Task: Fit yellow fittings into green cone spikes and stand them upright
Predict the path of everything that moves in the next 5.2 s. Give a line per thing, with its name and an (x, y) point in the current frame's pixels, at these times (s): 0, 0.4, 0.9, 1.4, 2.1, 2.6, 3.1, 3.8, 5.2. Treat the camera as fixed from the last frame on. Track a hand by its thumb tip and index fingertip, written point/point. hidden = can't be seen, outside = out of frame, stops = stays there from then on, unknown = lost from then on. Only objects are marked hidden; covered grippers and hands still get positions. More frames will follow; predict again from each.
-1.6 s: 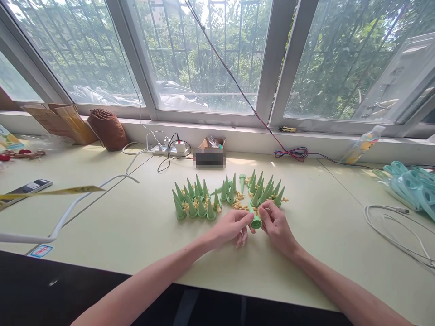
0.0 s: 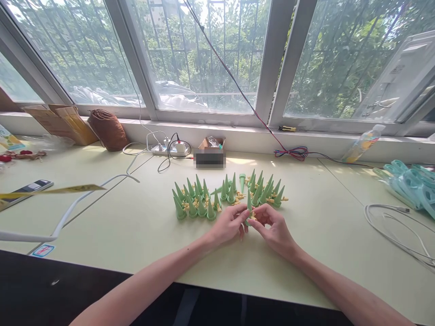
green cone spike: (249, 212) (249, 213) (249, 213) (249, 213) (249, 215) (250, 215) (251, 221) (251, 219) (246, 208)
right hand: (250, 220)/(254, 218) (249, 222)/(254, 222) (248, 223)/(252, 221) (248, 223)/(251, 221) (250, 221)/(251, 212) (250, 220)/(250, 212) (250, 218)/(254, 213) (252, 219)/(251, 203) (251, 218)/(251, 200)

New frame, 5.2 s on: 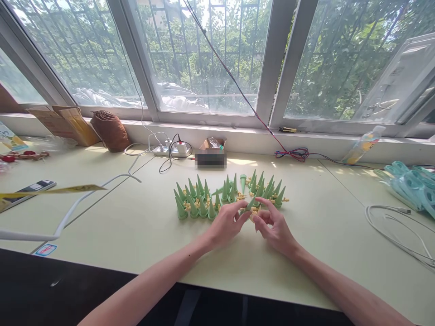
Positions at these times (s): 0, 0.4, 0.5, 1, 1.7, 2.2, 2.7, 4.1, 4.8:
left hand: (252, 213)/(250, 215) (246, 211)/(244, 212) (244, 210)/(241, 214) (245, 215)/(242, 212) (249, 213)/(244, 211) (245, 210)/(241, 217) (246, 210)/(244, 216) (248, 214)/(249, 216) (249, 213)/(252, 216)
right hand: (252, 218)/(252, 201) (258, 209)/(257, 210) (258, 210)/(257, 211) (256, 213)/(256, 215) (257, 206)/(260, 210) (258, 206)/(258, 210) (258, 207)/(257, 211) (254, 213)/(253, 216) (254, 211)/(257, 221)

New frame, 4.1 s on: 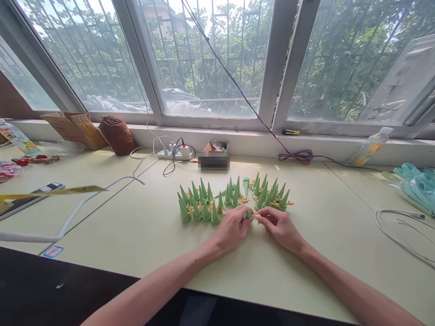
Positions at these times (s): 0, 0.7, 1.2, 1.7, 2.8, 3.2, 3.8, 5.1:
right hand: (258, 217)/(258, 219) (259, 214)/(261, 224) (257, 217)/(264, 229) (257, 217)/(262, 230) (257, 216)/(258, 222) (258, 216)/(257, 218) (257, 216)/(258, 222) (257, 218)/(259, 222)

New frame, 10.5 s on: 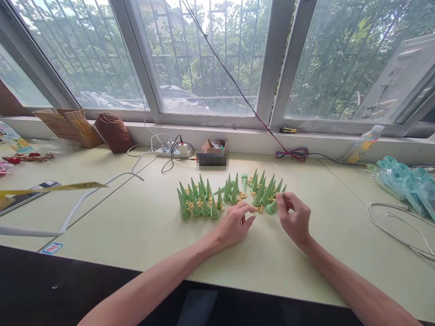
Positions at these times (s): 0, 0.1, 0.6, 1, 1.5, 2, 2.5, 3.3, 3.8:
green cone spike: (234, 194) (234, 194) (234, 194) (234, 194) (234, 194) (234, 194) (234, 194) (244, 204) (247, 211)
left hand: (253, 217)/(257, 216) (253, 217)/(257, 217) (253, 217)/(257, 220) (253, 218)/(257, 222) (252, 219)/(257, 222) (244, 207)/(247, 192) (246, 210)/(245, 191) (245, 204)/(251, 194) (248, 204)/(250, 202)
right hand: (279, 196)/(279, 203) (278, 195)/(279, 203) (272, 196)/(274, 202) (276, 196)/(280, 194) (262, 210)/(259, 206) (262, 211)/(259, 209) (262, 211)/(260, 213) (259, 208)/(261, 214) (257, 212)/(258, 212)

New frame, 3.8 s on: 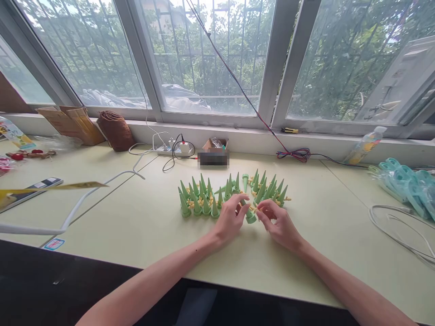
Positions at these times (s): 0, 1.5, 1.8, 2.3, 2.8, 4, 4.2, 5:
left hand: (249, 204)/(251, 202) (252, 202)/(246, 211) (253, 204)/(247, 211) (253, 205)/(248, 212) (253, 207)/(248, 214) (254, 206)/(249, 212) (253, 206)/(249, 212) (253, 207)/(246, 216)
right hand: (258, 212)/(259, 212) (257, 212)/(256, 212) (257, 213)/(255, 213) (258, 211)/(265, 215) (259, 210)/(266, 218) (256, 213)/(256, 216) (256, 214)/(257, 215) (257, 212)/(259, 209)

